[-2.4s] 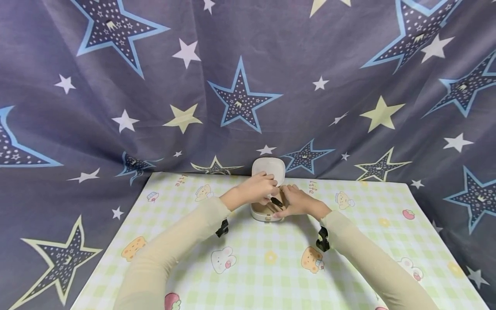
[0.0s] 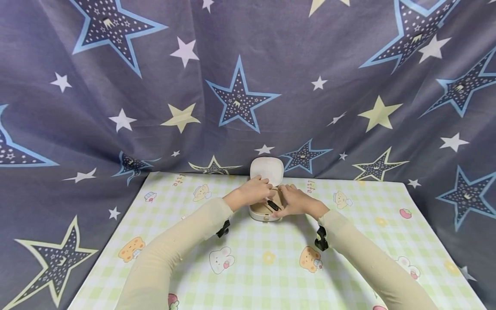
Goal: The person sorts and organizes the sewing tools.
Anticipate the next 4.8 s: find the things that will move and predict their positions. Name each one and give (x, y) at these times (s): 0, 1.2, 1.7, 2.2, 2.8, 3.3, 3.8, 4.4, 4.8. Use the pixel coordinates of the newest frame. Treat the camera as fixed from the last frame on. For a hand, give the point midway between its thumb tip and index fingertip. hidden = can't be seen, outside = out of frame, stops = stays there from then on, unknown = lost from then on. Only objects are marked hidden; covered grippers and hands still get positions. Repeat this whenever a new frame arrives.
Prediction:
left hand: (262, 200) (219, 183) (201, 200) (200, 207) (199, 208) (198, 209) (196, 208) (180, 217) (180, 221)

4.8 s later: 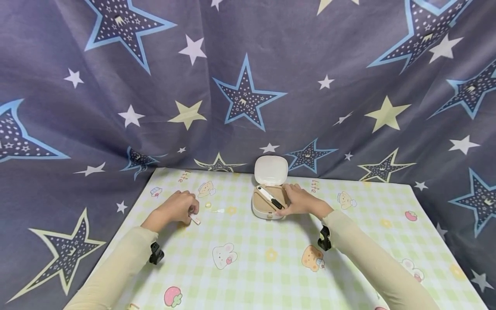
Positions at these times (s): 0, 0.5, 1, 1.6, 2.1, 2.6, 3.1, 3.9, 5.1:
small pale pink seam ripper: (194, 220) (195, 218) (198, 215) (218, 197) (256, 192) (273, 191) (278, 192) stops
left hand: (185, 217) (185, 216) (189, 213) (211, 196) (245, 190) (262, 189) (268, 190) (269, 191) (271, 193)

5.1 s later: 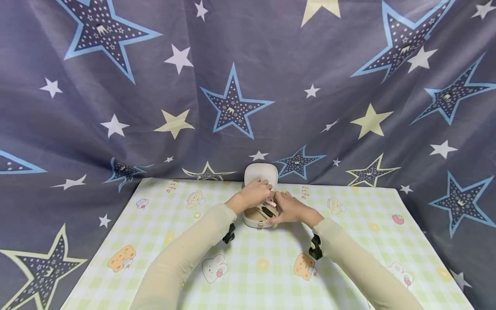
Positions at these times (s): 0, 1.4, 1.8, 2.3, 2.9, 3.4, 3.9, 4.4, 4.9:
gold ring thimble: hidden hidden hidden (198, 213) (198, 213) (197, 213) (197, 213) (200, 210) (220, 203)
left hand: (262, 200) (234, 187) (212, 197) (197, 209) (192, 213) (191, 213) (192, 213) (194, 210) (215, 202)

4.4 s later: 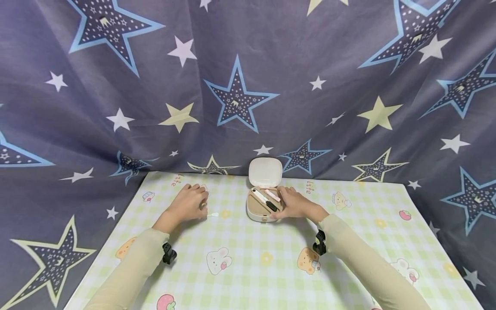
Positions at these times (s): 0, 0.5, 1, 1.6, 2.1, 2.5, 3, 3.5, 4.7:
gold ring thimble: (204, 205) (224, 198) (245, 197) (252, 201) stops
left hand: (198, 205) (219, 196) (241, 195) (247, 198) (247, 198) (246, 199) (245, 199) (245, 199) (214, 203)

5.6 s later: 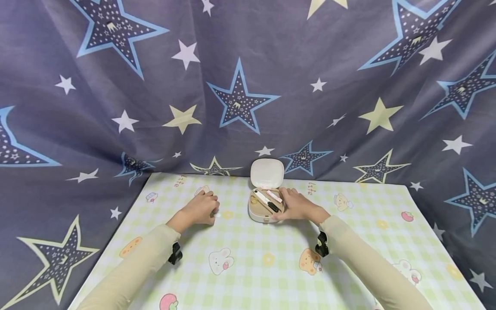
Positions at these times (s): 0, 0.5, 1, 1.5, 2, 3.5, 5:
small white needle threader: (217, 215) (218, 215) (217, 216) hidden hidden (255, 204) (264, 210)
left hand: (206, 215) (207, 216) (207, 215) (207, 215) (208, 214) (243, 203) (253, 209)

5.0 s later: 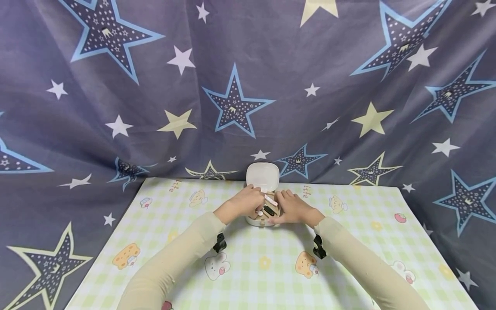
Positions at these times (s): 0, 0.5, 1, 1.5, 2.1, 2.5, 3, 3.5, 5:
left hand: (249, 212) (250, 213) (250, 213) (253, 210) (240, 178) (233, 176) (240, 178) (244, 176) (244, 183)
right hand: (266, 211) (266, 211) (266, 210) (265, 208) (269, 183) (278, 171) (273, 175) (270, 175) (270, 182)

